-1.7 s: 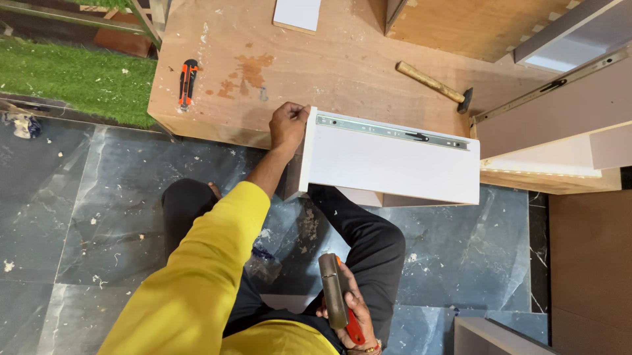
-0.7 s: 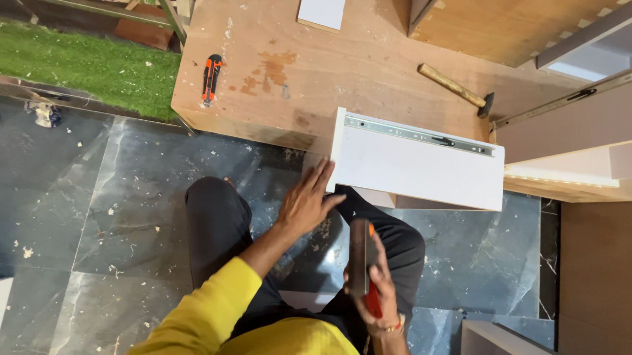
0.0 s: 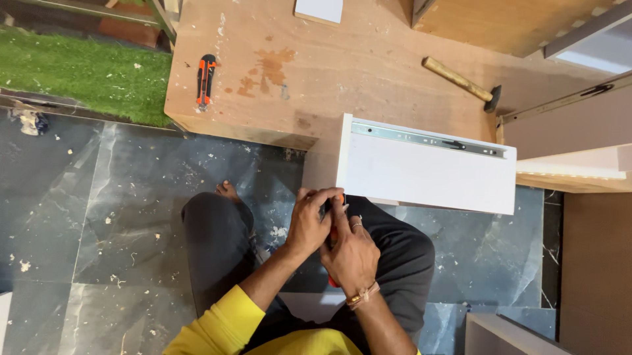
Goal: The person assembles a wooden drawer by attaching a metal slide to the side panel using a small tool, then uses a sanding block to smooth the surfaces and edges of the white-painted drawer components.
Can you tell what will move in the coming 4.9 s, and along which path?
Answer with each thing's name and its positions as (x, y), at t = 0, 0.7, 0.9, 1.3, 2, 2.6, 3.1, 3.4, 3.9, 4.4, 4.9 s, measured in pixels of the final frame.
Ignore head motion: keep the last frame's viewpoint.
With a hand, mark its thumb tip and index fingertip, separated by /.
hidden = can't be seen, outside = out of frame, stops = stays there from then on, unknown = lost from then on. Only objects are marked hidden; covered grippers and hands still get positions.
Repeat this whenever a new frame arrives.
small orange and black hand plane: (334, 229) (345, 176) (339, 223) (353, 119) (354, 133) (342, 215) (340, 198) (350, 171) (351, 177) (384, 293) (388, 289)
left hand: (334, 207)/(338, 191) (338, 152)/(347, 138) (334, 201)/(342, 185) (348, 97)/(356, 82) (350, 109)/(356, 96) (337, 190)/(344, 176) (337, 177)/(340, 164) (343, 149)/(347, 136) (344, 155)/(346, 140) (348, 146)/(335, 127) (341, 179)/(333, 150)
right hand: (323, 238)/(338, 194) (333, 180)/(348, 141) (331, 227)/(341, 184) (341, 125)/(355, 85) (347, 133)/(357, 94) (336, 217)/(342, 178) (334, 205)/(341, 164) (344, 175)/(351, 138) (342, 178)/(352, 141) (372, 296)/(393, 261) (373, 291)/(397, 258)

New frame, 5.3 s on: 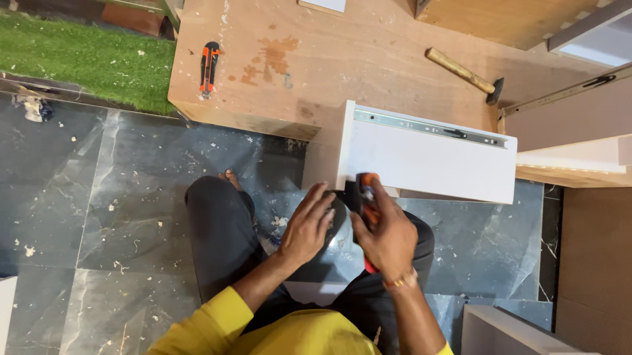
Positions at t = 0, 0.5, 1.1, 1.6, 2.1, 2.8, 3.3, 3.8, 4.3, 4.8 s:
white drawer with metal slides: (423, 157) (423, 157) (423, 157) (423, 157) (420, 156) (426, 173) (412, 173) (425, 168) (434, 166) (430, 167)
small orange and black hand plane: (366, 211) (332, 192) (337, 165) (343, 114) (443, 196) outside outside outside stops
left hand: (332, 212)/(329, 187) (331, 173)/(332, 157) (321, 133)/(336, 132) (329, 79)/(343, 78) (351, 172)/(351, 131) (305, 178)/(341, 153) (304, 203)/(335, 178) (308, 193)/(339, 166) (310, 203)/(336, 173) (331, 169)/(347, 143)
right hand: (353, 216)/(375, 177) (329, 195)/(333, 162) (333, 170)/(339, 134) (338, 120)/(345, 79) (437, 204)/(456, 176) outside/(454, 344) outside outside outside outside

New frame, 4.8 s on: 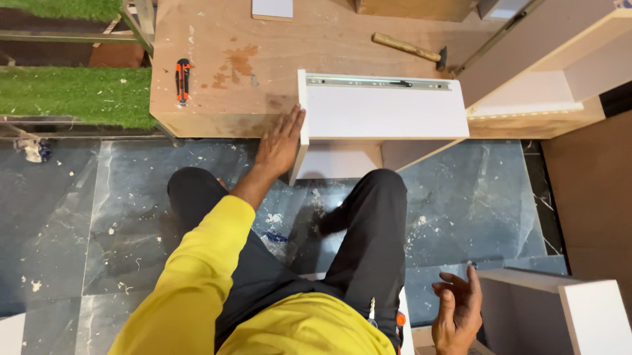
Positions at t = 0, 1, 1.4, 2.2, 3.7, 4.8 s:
white drawer with metal slides: (379, 116) (381, 109) (388, 127) (376, 142) (338, 128) (354, 116)
left hand: (293, 136)/(302, 110) (265, 173)/(249, 163) (271, 155)/(261, 160) (252, 130)/(240, 151) (289, 76)/(259, 87) (274, 107)/(265, 101)
right hand: (448, 288)/(470, 268) (333, 135)/(329, 133) (428, 139)/(413, 129) (481, 155)/(465, 138) (417, 170)/(394, 161) (456, 160)/(447, 157)

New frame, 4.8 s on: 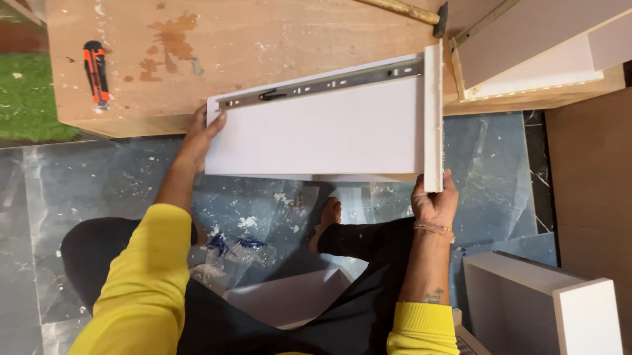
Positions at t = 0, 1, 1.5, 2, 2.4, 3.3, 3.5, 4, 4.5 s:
white drawer with metal slides: (324, 126) (219, 147) (173, 145) (168, 131) (167, 129) (155, 137) (149, 142) (148, 146) (159, 144)
left hand: (223, 116)/(214, 103) (93, 116)/(81, 102) (25, 120)/outside (27, 101)/outside (198, 132)/(178, 110) (194, 137)/(164, 110) (217, 172)/(188, 142) (250, 203)/(240, 180) (293, 202)/(290, 158)
right hand: (449, 168)/(439, 164) (336, 169)/(332, 176) (289, 167)/(291, 176) (285, 163)/(288, 171) (291, 167)/(281, 181) (366, 245)/(366, 245) (426, 298)/(424, 298) (377, 341)/(383, 335) (376, 325)/(382, 314)

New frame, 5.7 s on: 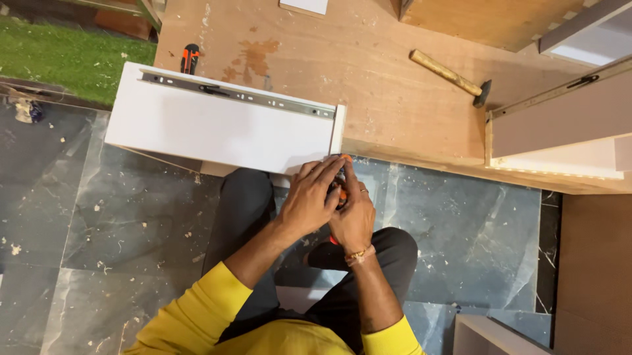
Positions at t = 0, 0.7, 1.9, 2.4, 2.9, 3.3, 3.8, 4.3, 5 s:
small orange and black hand plane: (341, 193) (337, 186) (348, 155) (338, 211) (350, 127) (345, 182) (336, 218) (347, 155) (342, 187)
left hand: (337, 191)/(340, 157) (331, 203)/(334, 161) (348, 159)/(342, 129) (338, 217)/(332, 185) (319, 115)/(310, 98) stops
right hand: (334, 193)/(350, 157) (331, 198)/(347, 154) (346, 153)/(354, 124) (336, 214)/(345, 185) (341, 137)/(359, 100) (338, 189)/(354, 154) (327, 215)/(349, 181) (337, 158)/(359, 124) (333, 195)/(353, 159)

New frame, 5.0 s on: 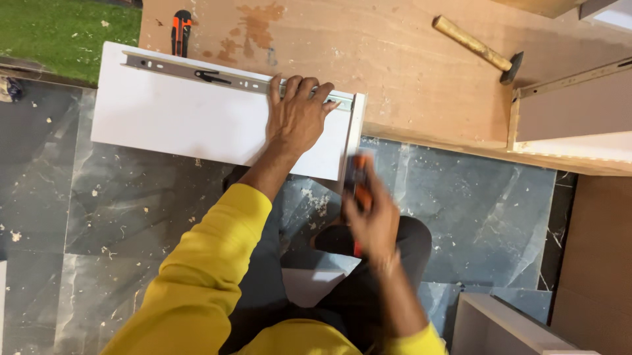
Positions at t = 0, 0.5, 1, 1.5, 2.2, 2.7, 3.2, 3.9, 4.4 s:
small orange and black hand plane: (359, 192) (371, 111) (374, 107) (361, 185) (367, 148) (356, 215) (358, 217) (353, 230) (357, 202)
right hand: (348, 199)/(371, 160) (361, 115)/(387, 73) (362, 110)/(387, 70) (350, 188)/(374, 153) (354, 154)/(378, 117) (343, 217)/(366, 179) (348, 218)/(369, 181) (343, 223)/(366, 186) (347, 204)/(367, 167)

